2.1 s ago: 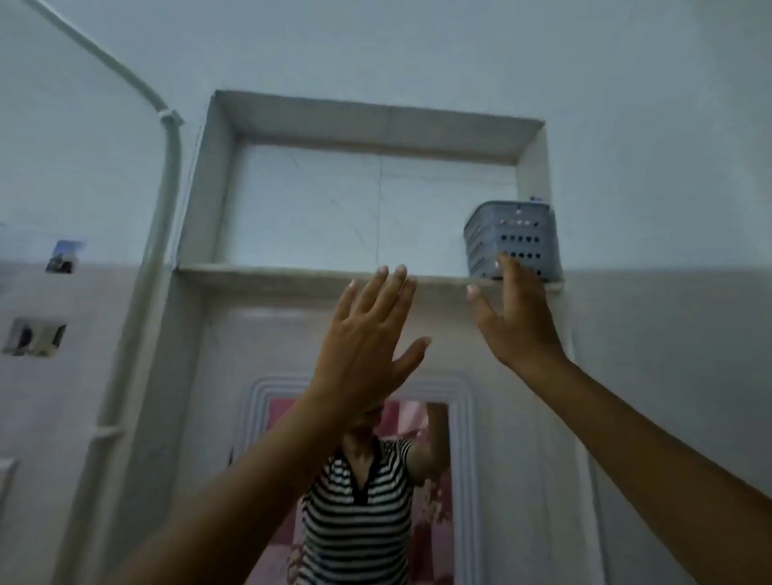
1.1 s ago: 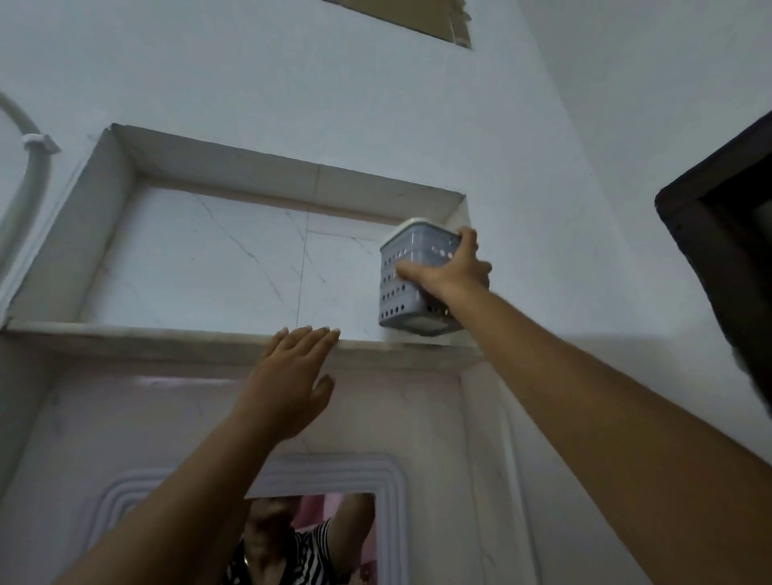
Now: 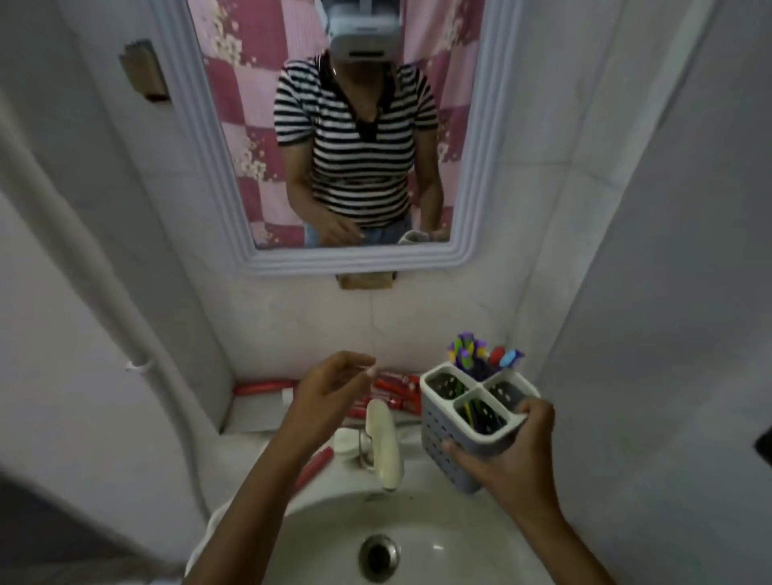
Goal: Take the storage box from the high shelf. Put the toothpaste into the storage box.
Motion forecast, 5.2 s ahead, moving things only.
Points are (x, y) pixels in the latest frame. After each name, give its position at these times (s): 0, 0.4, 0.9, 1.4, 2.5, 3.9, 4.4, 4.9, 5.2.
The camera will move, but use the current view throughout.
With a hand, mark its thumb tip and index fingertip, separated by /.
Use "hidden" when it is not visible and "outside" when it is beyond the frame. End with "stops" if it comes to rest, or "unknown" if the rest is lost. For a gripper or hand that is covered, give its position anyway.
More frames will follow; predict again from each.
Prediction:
gray perforated storage box: (474, 422) (458, 446) (456, 445) (454, 445) (456, 442) (466, 454) (457, 442) stops
wide red toothpaste tube with portrait: (398, 382) (398, 382) (423, 378) (395, 330) (434, 422) hidden (432, 423) stops
red toothpaste tube with white cap: (293, 394) (293, 394) (293, 394) (293, 394) (339, 385) (490, 390) (480, 447) stops
small red toothpaste tube: (392, 397) (392, 397) (392, 397) (392, 397) (392, 397) (392, 397) (392, 397) (402, 394) (385, 335)
left hand: (373, 374)/(377, 366) (346, 395)/(356, 385) (389, 399)/(398, 387) (413, 360)/(403, 347) (340, 387)/(334, 385) (506, 425)/(494, 383) (371, 391)/(376, 383) (384, 396)/(392, 382) (391, 350)/(388, 334)
right hand: (445, 454)/(508, 413) (419, 490)/(475, 440) (421, 482)/(505, 434) (417, 482)/(494, 429) (419, 487)/(493, 426) (420, 479)/(504, 424) (422, 487)/(496, 425) stops

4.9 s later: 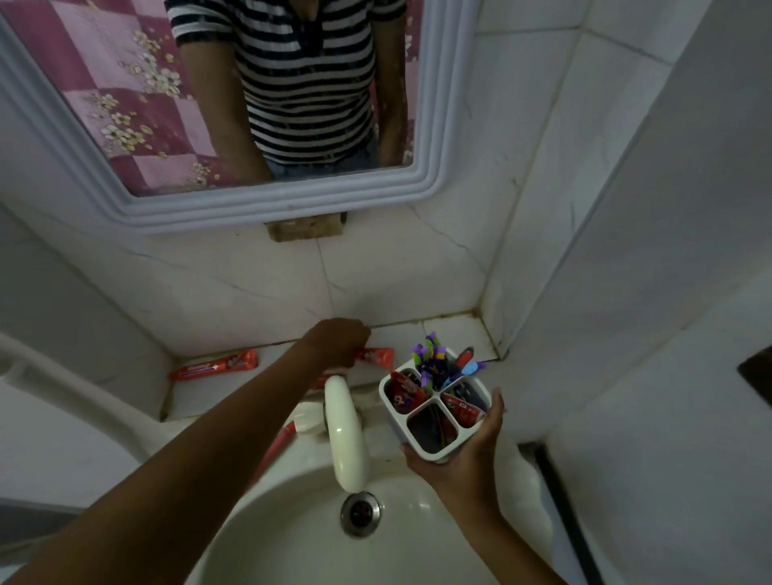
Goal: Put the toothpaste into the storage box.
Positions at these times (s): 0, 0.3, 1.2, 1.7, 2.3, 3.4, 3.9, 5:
small red toothpaste tube: (369, 356) (334, 302) (401, 384) (400, 381) hidden hidden hidden hidden
slim red toothpaste tube: (318, 382) (318, 382) (308, 387) (345, 340) (393, 388) (401, 391) stops
long red toothpaste tube: (274, 451) (274, 451) (274, 451) (274, 451) hidden (257, 470) (330, 337) (421, 425)
left hand: (350, 357)/(358, 340) (347, 316)/(341, 295) (299, 384)/(301, 375) (362, 354)/(354, 328) (399, 383)/(402, 364) (275, 460)/(260, 442) (338, 346)/(331, 327) (218, 385)/(228, 359)

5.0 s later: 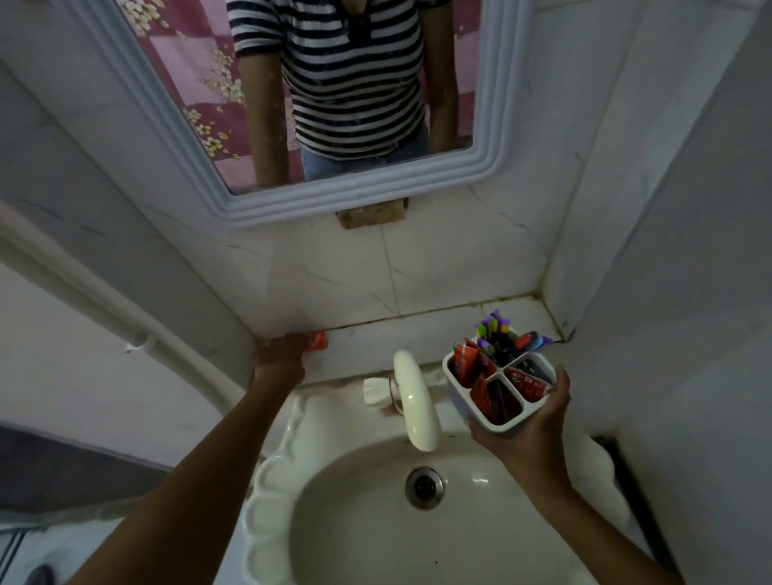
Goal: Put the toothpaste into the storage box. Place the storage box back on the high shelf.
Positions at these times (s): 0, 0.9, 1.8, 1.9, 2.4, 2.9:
gray perforated storage box: (498, 384) (500, 385) (541, 280) (577, 180) hidden hidden
red toothpaste tube with white cap: (527, 384) (524, 383) (587, 217) (681, 70) hidden hidden
slim red toothpaste tube: (466, 363) (463, 368) (501, 178) (538, 26) hidden hidden
orange-red toothpaste tube: (302, 343) (503, 344) (685, 258) outside hidden hidden
left hand: (296, 362)/(302, 340) (500, 339)/(492, 320) (536, 250)/(551, 218) (576, 95)/outside unknown
right hand: (464, 434)/(541, 363) (459, 428)/(542, 362) (487, 306)/(609, 193) (521, 204)/(697, 43) unknown

